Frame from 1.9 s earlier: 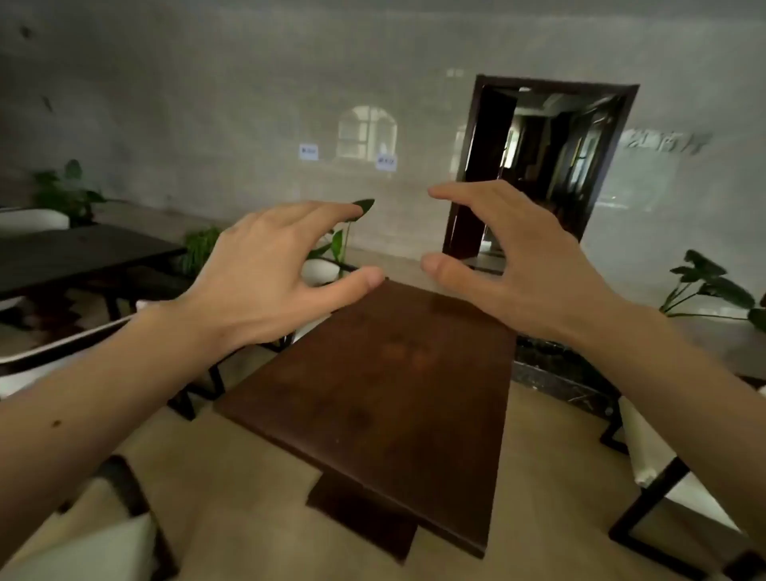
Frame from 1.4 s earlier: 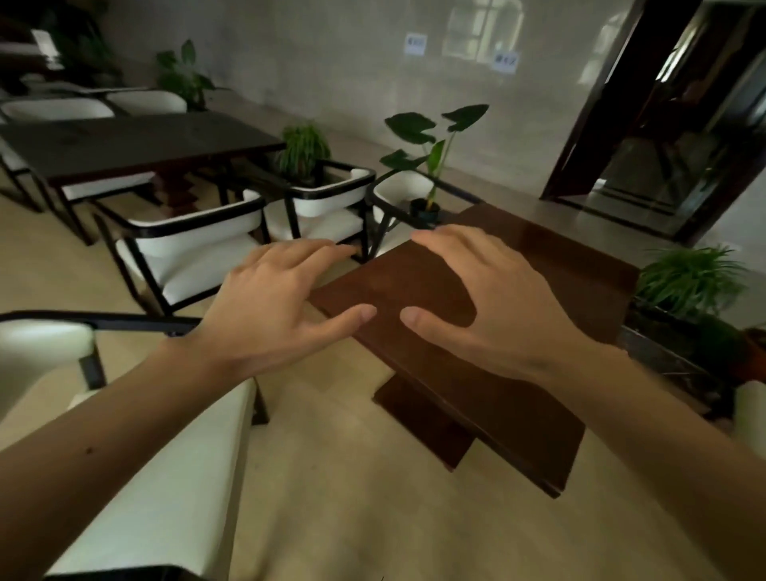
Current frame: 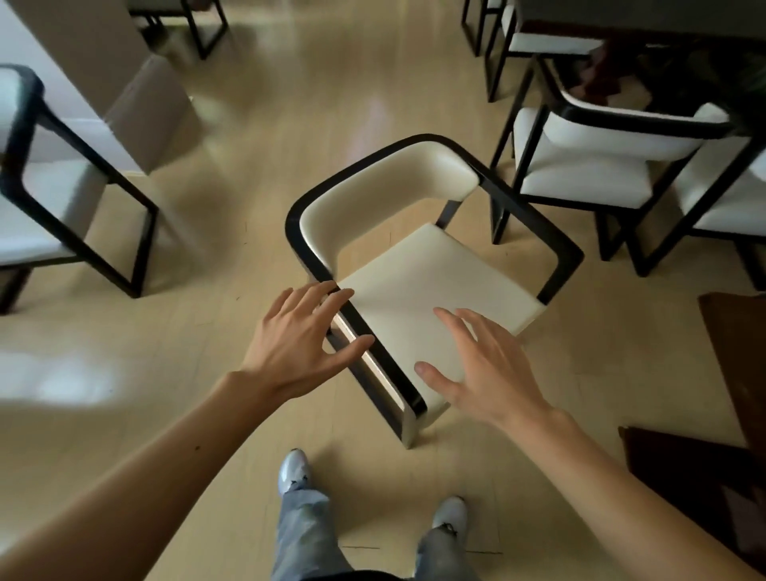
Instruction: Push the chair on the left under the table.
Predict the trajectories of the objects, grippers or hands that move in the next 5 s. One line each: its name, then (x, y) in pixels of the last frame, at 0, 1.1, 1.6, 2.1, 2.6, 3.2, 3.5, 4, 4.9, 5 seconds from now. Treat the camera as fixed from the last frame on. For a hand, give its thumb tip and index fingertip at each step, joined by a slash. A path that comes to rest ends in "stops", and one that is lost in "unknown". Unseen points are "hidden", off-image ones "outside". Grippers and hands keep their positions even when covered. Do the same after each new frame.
cream padded armchair with black frame: (421, 278) (421, 278) (421, 278) (412, 290) (414, 290) (423, 285) (428, 283) (436, 280) (426, 273) (424, 273)
left hand: (361, 332)/(343, 290) (310, 266)/(316, 257) (321, 272)/(329, 264) (320, 276)/(330, 268) (322, 271)/(331, 265) (329, 263)/(337, 259) (334, 256)/(342, 254) (343, 248)/(349, 244) (326, 215)/(340, 217) (322, 210)/(337, 213)
right hand: (415, 356)/(434, 305) (344, 298)/(369, 294) (347, 307)/(368, 306) (347, 315)/(367, 318) (349, 310)/(368, 321) (354, 302)/(372, 315) (358, 297)/(375, 310) (365, 289)/(383, 300) (334, 257)/(352, 274) (329, 251)/(346, 269)

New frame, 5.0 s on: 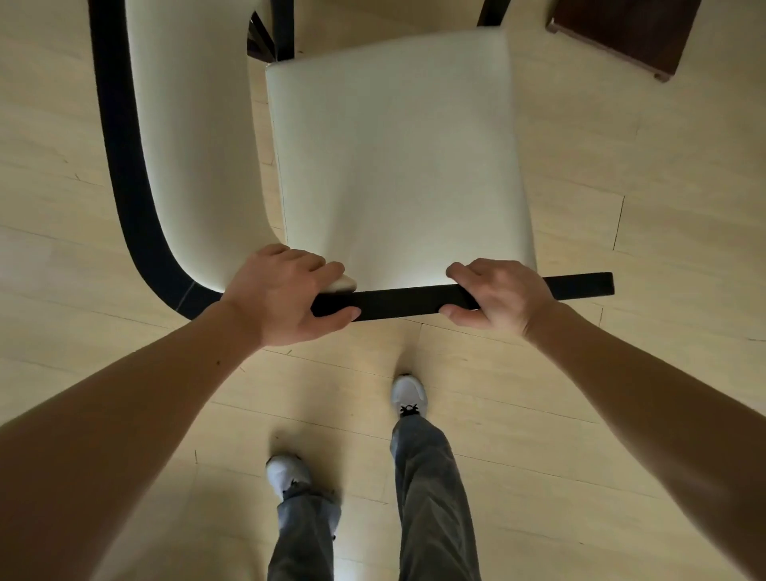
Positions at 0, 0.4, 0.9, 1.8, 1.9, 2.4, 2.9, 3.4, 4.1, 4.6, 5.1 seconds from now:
cream padded armchair with black frame: (357, 170) (291, 190) (276, 155) (331, 54) (338, 40) outside outside outside outside outside outside
left hand: (348, 305)/(331, 274) (280, 325)/(275, 289) (278, 287)/(270, 256) (301, 182)/(291, 158) (303, 170)/(293, 145) (318, 106)/(311, 87) (322, 66)/(318, 58) (328, 26)/(321, 25) outside outside outside
right hand: (441, 304)/(461, 277) (380, 333)/(407, 305) (375, 304)/(400, 281) (391, 216)/(411, 197) (393, 205)/(415, 189) (405, 150)/(425, 138) (411, 113)/(428, 111) (413, 75)/(428, 88) outside/(448, 20) outside outside

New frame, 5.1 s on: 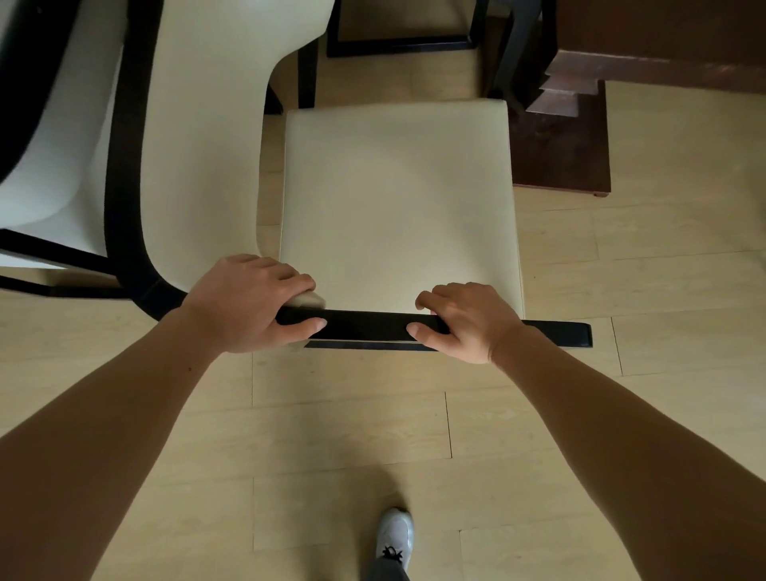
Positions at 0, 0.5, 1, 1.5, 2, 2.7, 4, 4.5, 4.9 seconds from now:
cream padded armchair with black frame: (359, 206) (363, 152) (351, 75) (345, 8) outside outside outside stops
left hand: (320, 317)/(310, 288) (323, 250)/(313, 230) (320, 176)/(309, 167) (323, 92)/(313, 96) (331, 50)/(319, 58) (336, 12)/(324, 21) outside stops
right hand: (413, 324)/(420, 303) (412, 260)/(416, 248) (404, 191)/(416, 193) (403, 114)/(416, 130) (408, 75)/(420, 94) (412, 39)/(425, 63) outside/(431, 8) stops

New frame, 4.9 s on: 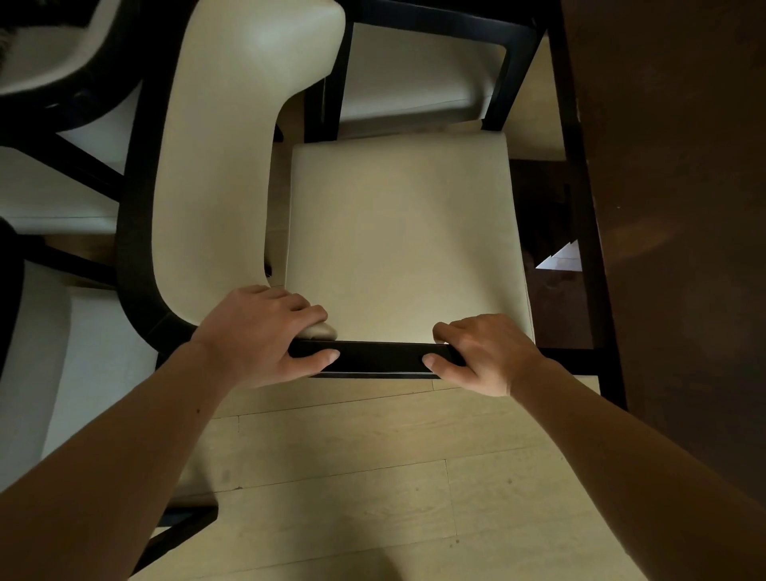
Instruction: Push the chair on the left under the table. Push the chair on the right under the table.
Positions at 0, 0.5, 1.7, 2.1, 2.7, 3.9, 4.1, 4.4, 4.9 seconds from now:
cream padded armchair with black frame: (365, 236) (354, 220) (389, 237) (396, 236) stops
left hand: (334, 351)/(321, 321) (334, 350)/(318, 325) (372, 366)/(344, 341) (369, 363)/(345, 336) (368, 363)/(345, 336) (357, 343)/(335, 301) (383, 314)/(352, 268) (513, 176)/(444, 129) unknown
right hand: (428, 355)/(450, 347) (429, 357)/(449, 347) (465, 359)/(497, 357) (462, 356)/(481, 349) (427, 326)/(430, 329) (446, 327)/(455, 303) (496, 291)/(505, 258) (741, 176)/(722, 152) unknown

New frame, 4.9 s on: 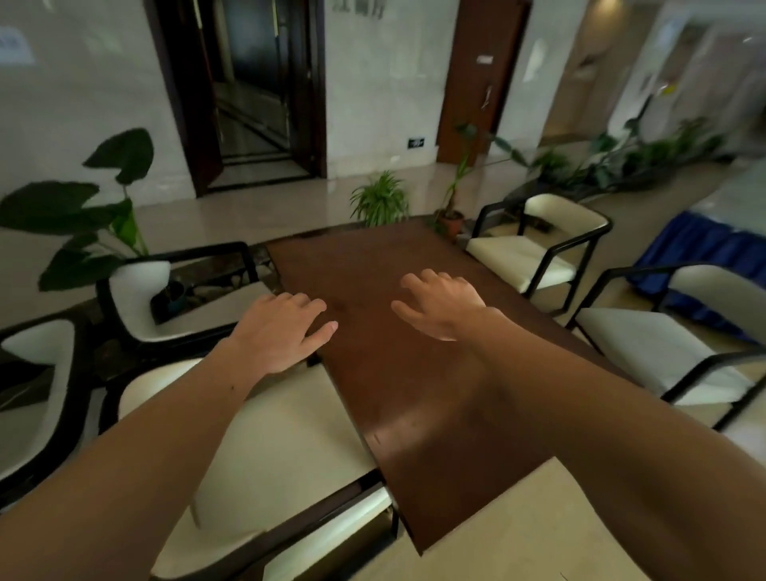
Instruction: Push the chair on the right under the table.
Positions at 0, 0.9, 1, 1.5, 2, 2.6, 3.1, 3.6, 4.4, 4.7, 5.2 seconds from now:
left hand: (335, 323)/(323, 305) (683, 269)/(649, 249) (742, 275)/(702, 256) outside outside outside outside outside outside outside outside
right hand: (393, 304)/(405, 284) outside outside outside outside outside outside outside outside outside outside

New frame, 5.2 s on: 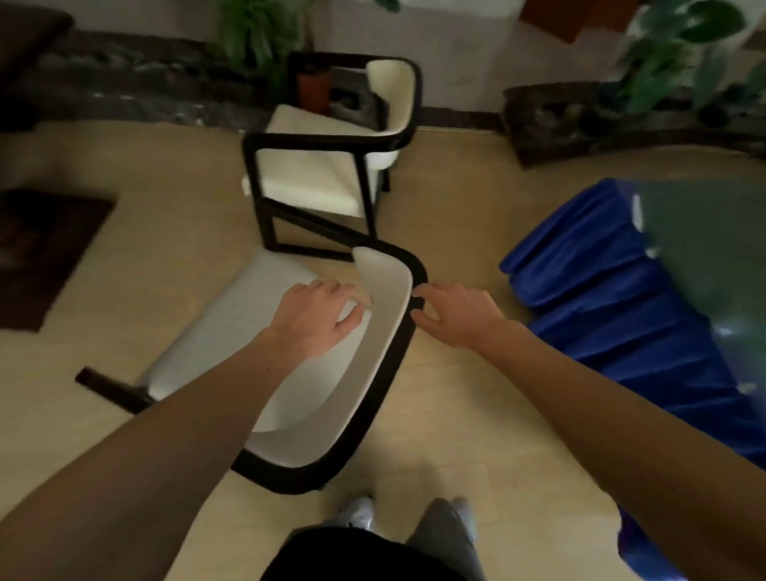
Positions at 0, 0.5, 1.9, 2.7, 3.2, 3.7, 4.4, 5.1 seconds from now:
pale grey padded armchair with black frame: (281, 353) (281, 353) (263, 362) (266, 366) (268, 366) (267, 365) (259, 356) (238, 347)
left hand: (359, 306)/(349, 294) (320, 321)/(299, 319) (357, 373)/(337, 383) (357, 372)/(334, 380) (357, 374)/(335, 383) (355, 373)/(335, 382) (344, 341)/(324, 353) (315, 317)/(297, 331)
right hand: (413, 308)/(413, 289) (363, 289)/(350, 279) (370, 335)/(355, 332) (365, 333)/(349, 330) (367, 336)/(352, 332) (366, 335)/(351, 330) (350, 304)/(335, 305) (320, 283)/(306, 286)

